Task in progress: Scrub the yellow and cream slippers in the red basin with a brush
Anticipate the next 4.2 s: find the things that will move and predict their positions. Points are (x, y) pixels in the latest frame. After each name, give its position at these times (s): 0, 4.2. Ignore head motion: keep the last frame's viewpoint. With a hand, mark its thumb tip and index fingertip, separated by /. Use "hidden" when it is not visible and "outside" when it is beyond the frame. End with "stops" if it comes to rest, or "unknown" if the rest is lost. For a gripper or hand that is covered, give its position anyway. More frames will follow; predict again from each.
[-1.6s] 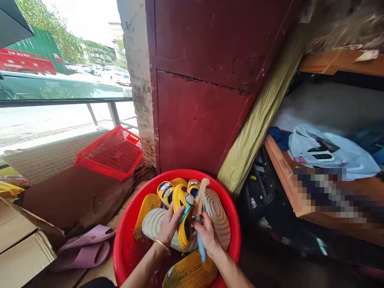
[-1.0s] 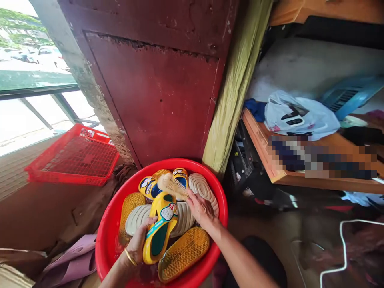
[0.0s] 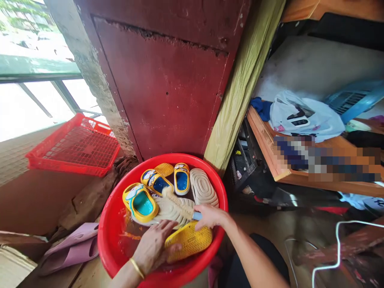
scrub brush with blue handle: (180, 206) (176, 214)
yellow clog with textured sole: (189, 240) (159, 189)
left hand: (175, 241)/(177, 224) (155, 183)/(159, 185)
right hand: (196, 233)/(195, 223) (177, 216)/(169, 207)

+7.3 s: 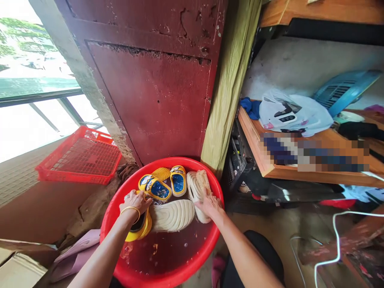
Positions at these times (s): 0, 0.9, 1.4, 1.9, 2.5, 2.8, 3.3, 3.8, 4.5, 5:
scrub brush with blue handle: (201, 190) (209, 192) (180, 194) (179, 199) (192, 189) (164, 198) (169, 199) (184, 189) (182, 191) (167, 214)
yellow clog with textured sole: hidden (134, 242) (175, 207) stops
yellow slipper with blue insole: (155, 188) (155, 188) (155, 188) (140, 176) (150, 201) (149, 229) (151, 221) (146, 225) (138, 209) (151, 203)
right hand: (197, 203)/(204, 189) (202, 208)/(206, 184) (189, 211)/(181, 199) (190, 215)/(182, 206) (196, 203)/(193, 185) (181, 219)/(171, 201) (185, 219)/(175, 207) (189, 206)/(183, 193) (191, 206)/(184, 195) (171, 224)/(166, 214)

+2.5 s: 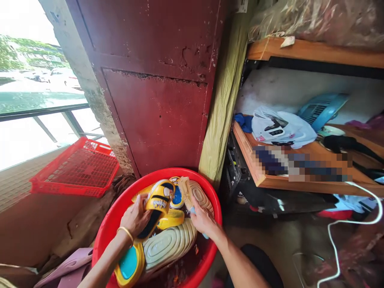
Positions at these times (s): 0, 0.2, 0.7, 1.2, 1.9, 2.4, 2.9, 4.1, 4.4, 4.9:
scrub brush with blue handle: (191, 200) (163, 210) (168, 210) (183, 200) (181, 202) (165, 227) (167, 246) (172, 236) (184, 219) (185, 211)
yellow slipper with blue insole: (155, 206) (156, 231) (161, 228) (153, 236) (142, 221) (154, 214) (153, 212) (159, 209) (157, 215) (154, 213)
cream clog: (168, 246) (168, 246) (168, 246) (168, 246) (168, 246) (168, 246) (168, 246) (168, 246) (168, 246) (180, 254)
left hand: (153, 208)/(151, 199) (153, 232)/(154, 218) (154, 235)/(156, 224) (151, 223)/(157, 232) (142, 216)/(143, 209) (152, 210)/(152, 210) (146, 211)/(146, 207) (158, 212)/(154, 206) (165, 227)/(165, 217) (165, 283)/(177, 236)
right hand: (194, 215)/(192, 195) (179, 232)/(170, 212) (184, 232)/(174, 219) (187, 217)/(181, 204) (190, 218)/(182, 207) (170, 237)/(164, 227) (183, 257)/(175, 256) (183, 247)/(177, 241) (195, 233)/(187, 224) (193, 226)/(187, 217)

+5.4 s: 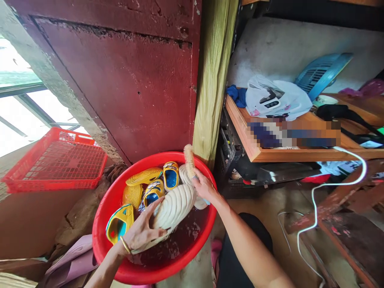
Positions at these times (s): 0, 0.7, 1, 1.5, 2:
scrub brush with blue handle: (180, 189) (181, 186) (178, 195) (184, 175) (176, 182)
cream clog: (169, 213) (165, 202) (166, 201) (156, 206) (156, 209)
left hand: (163, 229)/(163, 198) (176, 217)/(160, 196) (173, 219)/(157, 201) (162, 209)/(157, 199) (155, 207)/(163, 209)

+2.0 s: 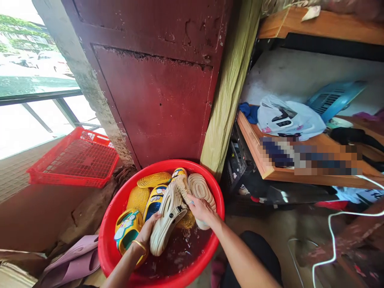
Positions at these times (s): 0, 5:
scrub brush with blue handle: (185, 190) (194, 244)
left hand: (162, 214)/(169, 218) (155, 239)/(154, 209)

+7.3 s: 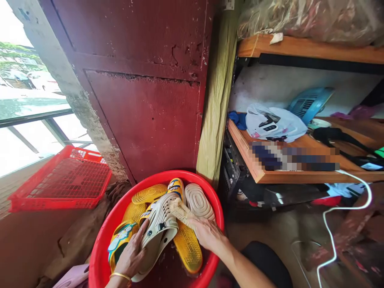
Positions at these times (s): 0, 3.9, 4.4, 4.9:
scrub brush with blue handle: hidden (180, 199) (186, 201) (188, 219)
cream clog: (156, 232) (152, 235) (162, 242) (166, 239)
left hand: (143, 248)/(150, 221) (146, 233)/(150, 226) (155, 241)/(161, 237) (150, 240)/(151, 236)

